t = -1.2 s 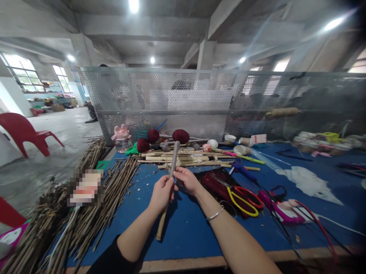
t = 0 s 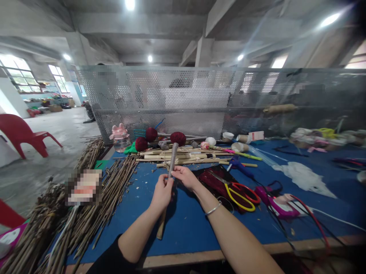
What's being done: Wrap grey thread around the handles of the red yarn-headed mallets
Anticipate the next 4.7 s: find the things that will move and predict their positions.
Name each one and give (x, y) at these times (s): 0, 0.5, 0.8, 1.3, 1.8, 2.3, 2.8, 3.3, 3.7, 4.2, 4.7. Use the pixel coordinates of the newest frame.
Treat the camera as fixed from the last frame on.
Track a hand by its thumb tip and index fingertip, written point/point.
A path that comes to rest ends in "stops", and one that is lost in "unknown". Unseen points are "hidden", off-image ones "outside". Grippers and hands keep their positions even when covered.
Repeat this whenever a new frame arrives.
left hand: (173, 176)/(172, 178) (174, 176)/(174, 180) (175, 176)/(172, 181) (175, 176)/(173, 181) (177, 178)/(175, 185) (176, 179)/(174, 187) (176, 180)/(175, 183) (177, 179)/(172, 185) (178, 181)/(172, 185) (177, 180)/(171, 184) (179, 182)/(174, 188)

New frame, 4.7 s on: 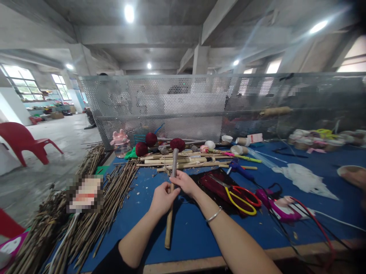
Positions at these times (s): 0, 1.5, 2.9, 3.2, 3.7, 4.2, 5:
red yarn-headed mallet: (173, 176) (176, 177) (163, 191) (177, 173) (175, 173) stops
left hand: (179, 187)/(174, 192) (173, 180)/(175, 189) unknown
right hand: (169, 179)/(172, 178) (171, 177)/(175, 178) (164, 199)/(166, 197) (173, 172)/(176, 174) (175, 174)/(174, 173) (172, 175)/(172, 174) (171, 177)/(173, 177)

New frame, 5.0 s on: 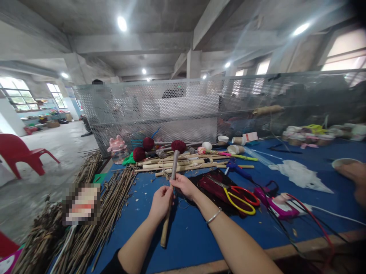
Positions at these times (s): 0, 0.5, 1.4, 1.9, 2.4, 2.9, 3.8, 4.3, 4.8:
red yarn-headed mallet: (173, 178) (173, 177) (174, 175) (174, 172) (167, 168) (178, 188) (175, 172) (166, 185) (174, 167)
left hand: (175, 186)/(173, 192) (174, 185)/(176, 192) (176, 189)/(174, 195) (168, 182)/(173, 188) (114, 160)/(134, 146) (149, 179)/(160, 166) (173, 196)/(166, 185) (165, 195)/(170, 197) (182, 186)/(174, 187)
right hand: (170, 181)/(171, 181) (170, 182)/(171, 181) (170, 179)/(172, 179) (171, 176)/(173, 175) (181, 174)/(180, 171) (181, 169)/(181, 167) (172, 178)/(174, 179) (164, 189)/(164, 187) (169, 173)/(171, 173)

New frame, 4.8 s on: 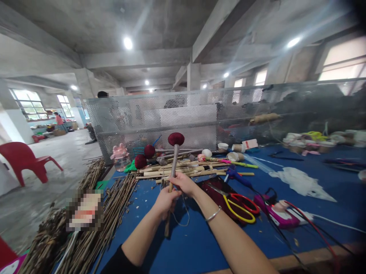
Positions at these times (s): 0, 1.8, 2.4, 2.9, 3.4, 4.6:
red yarn-headed mallet: (173, 174) (143, 172) (146, 171) (156, 178) (142, 176) (120, 173)
grey thread ball: hidden (164, 191) (166, 178) (172, 169) (184, 176) (245, 187)
left hand: (181, 193)/(173, 194) (144, 179)/(149, 187) (147, 179)/(153, 189) (157, 181)/(161, 192) (143, 177)/(148, 188) (125, 175)/(131, 184)
right hand: (168, 180)/(170, 180) (253, 266)/(235, 248) (163, 185)/(164, 179) (167, 174)/(170, 166) (184, 177)/(184, 172) (241, 177)/(236, 176)

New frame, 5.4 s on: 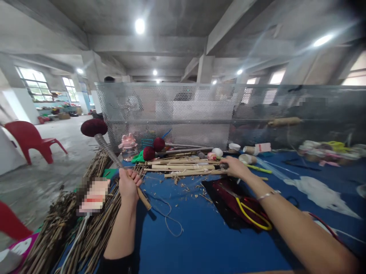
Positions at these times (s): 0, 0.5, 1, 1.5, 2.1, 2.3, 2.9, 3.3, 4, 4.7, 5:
red yarn-headed mallet: (117, 162) (128, 156) (168, 162) (169, 165) (172, 170) (173, 173) (182, 173) (183, 174) stops
grey thread ball: (224, 164) (194, 155) (197, 157) stops
left hand: (123, 166)/(130, 175) (133, 164)/(139, 175) (167, 173)/(168, 188) (169, 175)/(168, 189) (171, 178)/(173, 188) (175, 182)/(176, 185) (186, 184)/(185, 189) (184, 184)/(180, 180) (186, 187)/(179, 186) (186, 184)/(179, 185) (186, 184)/(185, 189)
right hand: (226, 169)/(220, 166) (196, 158)/(197, 152) (176, 164)/(163, 172) (213, 181)/(214, 185) (175, 179)/(176, 183) (176, 180)/(176, 183) (183, 180)/(180, 182) (183, 178)/(178, 180) (179, 182)/(179, 182) (182, 181)/(179, 182) (182, 182)/(181, 183)

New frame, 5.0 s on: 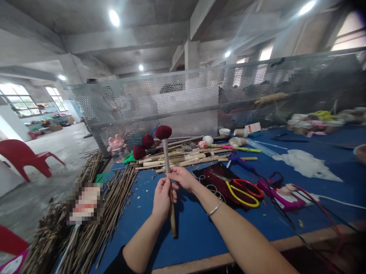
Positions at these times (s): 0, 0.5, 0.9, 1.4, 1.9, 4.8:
left hand: (171, 178)/(172, 183) (171, 178)/(172, 182) (171, 178)/(171, 183) (172, 179)/(172, 182) (172, 179)/(173, 184) (180, 191)/(174, 190)

